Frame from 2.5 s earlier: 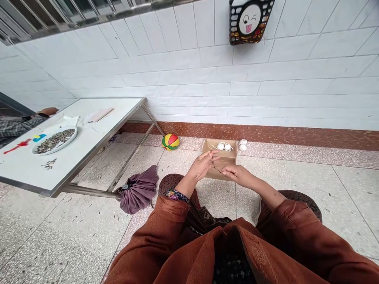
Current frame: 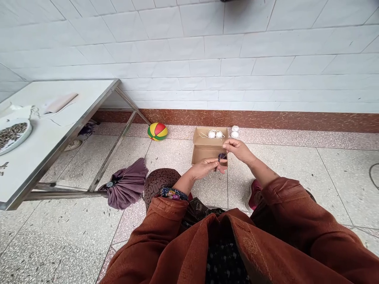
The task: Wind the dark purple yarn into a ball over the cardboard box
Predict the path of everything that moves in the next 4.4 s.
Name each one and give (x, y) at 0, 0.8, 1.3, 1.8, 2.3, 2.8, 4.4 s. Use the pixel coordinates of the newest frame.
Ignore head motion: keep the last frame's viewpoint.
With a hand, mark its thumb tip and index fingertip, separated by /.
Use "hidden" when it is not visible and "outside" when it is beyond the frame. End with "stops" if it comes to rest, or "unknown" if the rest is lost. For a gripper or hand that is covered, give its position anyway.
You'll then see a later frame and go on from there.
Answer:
dark purple yarn bundle: (219, 162) (219, 163) (208, 151) (219, 166) (206, 152) (214, 159) (208, 154)
left hand: (219, 162)/(226, 162) (219, 164)/(227, 163) (206, 148)/(212, 141) (219, 163)/(228, 159) (207, 150)/(211, 141) (210, 154)/(219, 145) (201, 147)/(208, 139)
right hand: (222, 146)/(224, 149) (226, 147)/(225, 152) (219, 170)/(219, 175) (223, 146)/(223, 150) (220, 171)/(221, 174) (218, 165)/(219, 167) (215, 173)/(217, 177)

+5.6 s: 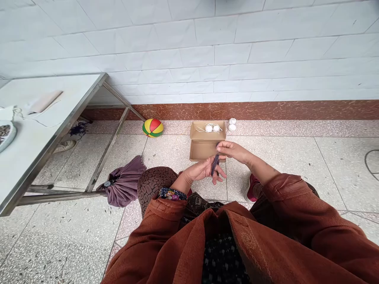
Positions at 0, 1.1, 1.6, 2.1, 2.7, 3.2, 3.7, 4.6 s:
dark purple yarn bundle: (214, 164) (217, 147) (206, 150) (217, 151) (209, 153) (213, 163) (216, 154) (212, 140)
left hand: (208, 157)/(226, 158) (215, 161)/(215, 158) (206, 149)/(207, 144) (213, 160)/(214, 159) (212, 150)/(206, 150) (217, 158)/(213, 150) (214, 154)/(211, 154) (211, 139)/(206, 139)
right hand: (216, 149)/(218, 151) (223, 139)/(225, 144) (215, 159)/(212, 160) (220, 144)/(224, 148) (214, 156)/(216, 158) (214, 162)/(211, 160) (215, 154)/(214, 154) (212, 152)/(212, 155)

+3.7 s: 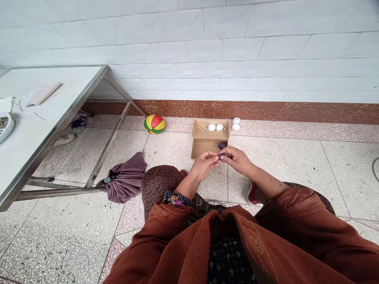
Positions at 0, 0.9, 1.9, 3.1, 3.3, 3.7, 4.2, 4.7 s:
dark purple yarn bundle: (221, 156) (217, 142) (222, 148) (216, 142) (206, 140) (215, 143) (215, 143) (211, 138)
left hand: (220, 157)/(215, 156) (217, 141)/(211, 140) (219, 150)/(216, 147) (213, 144)/(209, 142) (208, 143)/(205, 142) (212, 146)/(210, 142) (213, 146)/(211, 143) (209, 140)/(206, 139)
right hand: (220, 157)/(219, 156) (218, 154)/(217, 157) (218, 141)/(218, 147) (212, 143)/(213, 148) (204, 149)/(206, 152) (212, 140)/(214, 145) (217, 136)/(217, 140) (208, 150)/(210, 154)

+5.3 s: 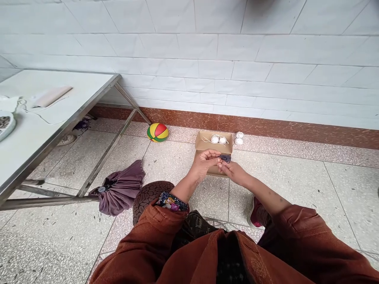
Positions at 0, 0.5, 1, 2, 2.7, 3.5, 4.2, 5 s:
left hand: (222, 160)/(219, 155) (226, 166)/(224, 165) (218, 157)/(215, 156) (224, 165)/(220, 164) (220, 163)/(217, 162) (219, 164)/(217, 160) (216, 161)/(215, 155) (218, 160)/(215, 157)
right hand: (218, 166)/(215, 169) (230, 153)/(227, 156) (216, 177)/(215, 179) (227, 153)/(226, 158) (222, 162)/(223, 168) (222, 163)/(223, 168) (218, 171)/(217, 175) (218, 169)/(219, 173)

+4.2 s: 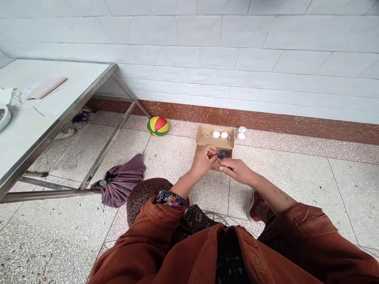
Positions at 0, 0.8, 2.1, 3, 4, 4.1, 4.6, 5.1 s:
left hand: (217, 157)/(216, 151) (219, 157)/(216, 153) (223, 158)/(223, 151) (216, 156)/(217, 150) (223, 163)/(220, 160) (224, 164)/(222, 161) (221, 157)/(218, 153) (227, 164)/(223, 162)
right hand: (218, 168)/(218, 172) (219, 166)/(220, 170) (223, 161)/(222, 165) (220, 170)/(221, 173) (226, 156)/(226, 158) (226, 155)/(226, 158) (223, 162)/(223, 165) (225, 158)/(224, 160)

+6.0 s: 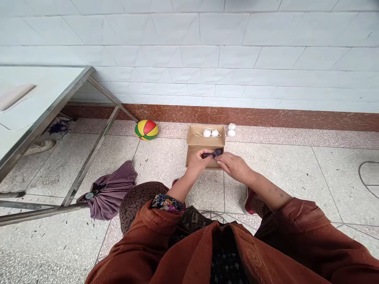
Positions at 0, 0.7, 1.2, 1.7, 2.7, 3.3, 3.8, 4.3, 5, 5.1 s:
dark purple yarn bundle: (211, 155) (217, 153) (220, 161) (212, 154) (221, 159) (214, 154) (212, 152) (216, 162) (216, 160) (215, 158)
left hand: (214, 156)/(212, 153) (218, 156)/(213, 153) (222, 165)/(219, 161) (213, 155)/(211, 152) (222, 163)/(219, 158) (215, 157)/(212, 153) (213, 155)/(207, 152) (218, 165)/(215, 161) (217, 164)/(216, 157) (217, 162)/(214, 155)
right hand: (218, 162)/(217, 164) (217, 164)/(217, 168) (225, 151)/(223, 153) (218, 169)/(218, 170) (228, 153)/(225, 154) (220, 162)/(217, 162) (214, 162)/(213, 163) (220, 152)/(218, 156) (219, 152)/(218, 157) (217, 155)/(216, 159)

